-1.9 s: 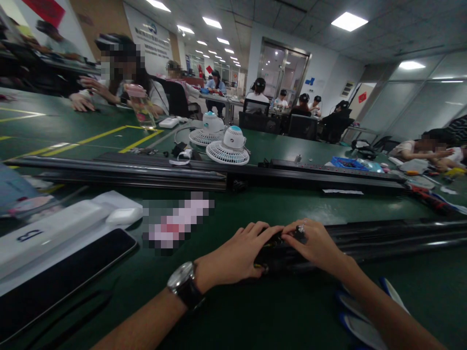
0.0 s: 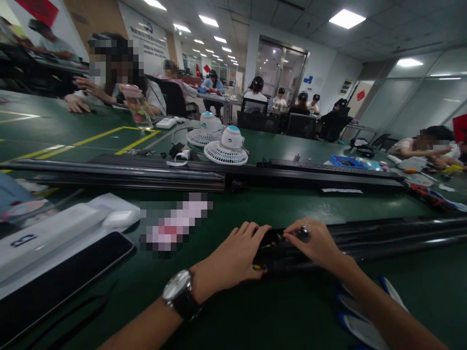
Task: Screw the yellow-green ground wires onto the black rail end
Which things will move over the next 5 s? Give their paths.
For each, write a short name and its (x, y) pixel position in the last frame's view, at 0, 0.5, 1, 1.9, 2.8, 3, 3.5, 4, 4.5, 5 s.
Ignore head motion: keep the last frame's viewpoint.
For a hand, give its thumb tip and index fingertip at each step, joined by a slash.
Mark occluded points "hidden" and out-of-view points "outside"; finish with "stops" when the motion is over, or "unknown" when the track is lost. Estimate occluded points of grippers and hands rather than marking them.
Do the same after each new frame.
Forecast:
left hand: (264, 272)/(274, 228) (266, 275)/(277, 231) (264, 272)/(280, 231) (264, 271)/(270, 266) (254, 263)/(278, 228) (254, 267)/(278, 226) (266, 276)/(280, 238) (266, 272)/(277, 246) (268, 271)/(271, 262) (269, 269)/(267, 265)

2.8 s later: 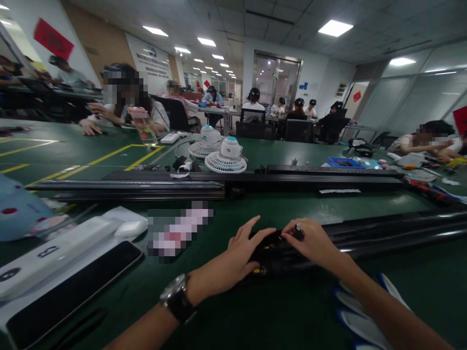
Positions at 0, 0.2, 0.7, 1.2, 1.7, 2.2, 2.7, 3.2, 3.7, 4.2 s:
left hand: (252, 264)/(273, 229) (253, 268)/(273, 228) (264, 275)/(276, 239) (265, 272)/(274, 247) (267, 271)/(268, 262) (267, 269)/(265, 265) (267, 269)/(265, 266) (268, 270)/(262, 268) (250, 219)/(250, 219) (254, 224)/(259, 225)
right hand: (284, 234)/(283, 236) (279, 242)/(278, 242) (280, 244)/(280, 243) (289, 234)/(287, 236) (280, 238)/(279, 240) (282, 238)/(280, 239) (285, 235)/(282, 236) (283, 238)/(281, 240) (282, 245)/(281, 246) (286, 237)/(283, 239)

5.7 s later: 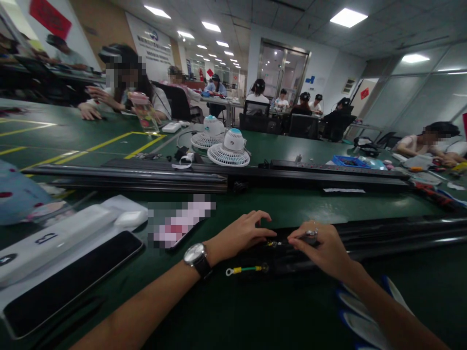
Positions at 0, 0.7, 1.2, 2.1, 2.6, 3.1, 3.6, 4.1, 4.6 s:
small metal wrench: (286, 242) (272, 259) (274, 267) (276, 262) (273, 264) (272, 266) (272, 266) (277, 266) (271, 268)
left hand: (264, 239)/(277, 236) (270, 243)/(273, 244) (273, 246)/(277, 244) (274, 246)/(277, 243) (271, 243)/(279, 246) (276, 245)/(283, 239) (276, 248)/(284, 231) (277, 248)/(283, 234) (278, 248)/(281, 234)
right hand: (292, 241)/(289, 242) (273, 257)/(272, 260) (278, 274)/(272, 275) (278, 259)/(279, 260) (276, 268)/(273, 270) (274, 267)/(270, 268) (275, 267)/(272, 267) (278, 264)/(278, 265) (273, 268)/(274, 269)

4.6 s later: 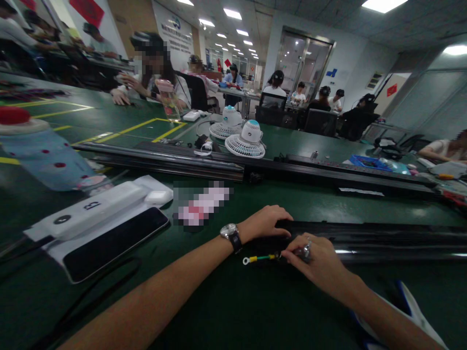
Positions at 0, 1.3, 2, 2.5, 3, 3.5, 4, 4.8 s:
small metal wrench: (285, 254) (286, 255) (298, 243) (291, 247) (288, 251) (286, 253) (290, 247) (291, 249)
right hand: (286, 253)/(287, 255) (288, 258)/(286, 257) (304, 243)/(305, 246) (292, 247)/(292, 250) (290, 249)/(291, 252) (289, 254)/(290, 255) (292, 248)/(294, 250) (290, 251)/(294, 252)

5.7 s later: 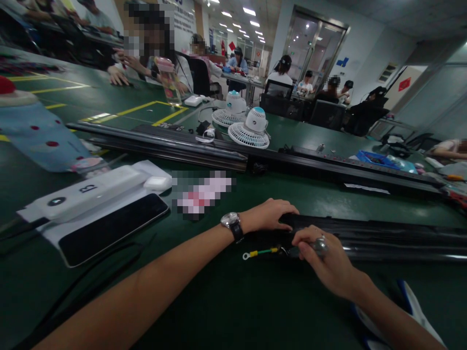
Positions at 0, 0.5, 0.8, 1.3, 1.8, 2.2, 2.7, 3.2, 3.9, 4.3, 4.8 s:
left hand: (291, 231)/(300, 218) (291, 230)/(300, 217) (290, 230)/(301, 217) (290, 230)/(293, 227) (289, 230)/(294, 229) stops

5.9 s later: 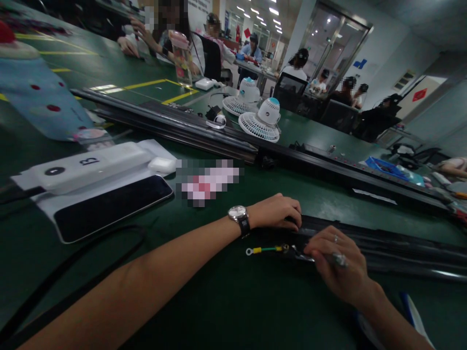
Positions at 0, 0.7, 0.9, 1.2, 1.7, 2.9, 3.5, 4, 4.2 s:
small metal wrench: (305, 256) (302, 249) (310, 246) (312, 241) (322, 220) (308, 217) (305, 218) (309, 219) (305, 219)
left hand: (297, 231)/(299, 230) (280, 227)/(292, 223) (284, 240)/(295, 233) (277, 243)/(291, 236) (291, 248)/(295, 243) (291, 251)/(289, 243) (292, 251)/(290, 246) (289, 244)/(297, 246) (289, 246)/(297, 244)
right hand: (310, 250)/(305, 255) (305, 257)/(302, 256) (314, 254)/(311, 253) (315, 257)/(314, 256) (332, 213)/(325, 215) (310, 211)/(306, 213) (305, 216)/(303, 220) (311, 215)/(309, 219) (306, 217)/(305, 221)

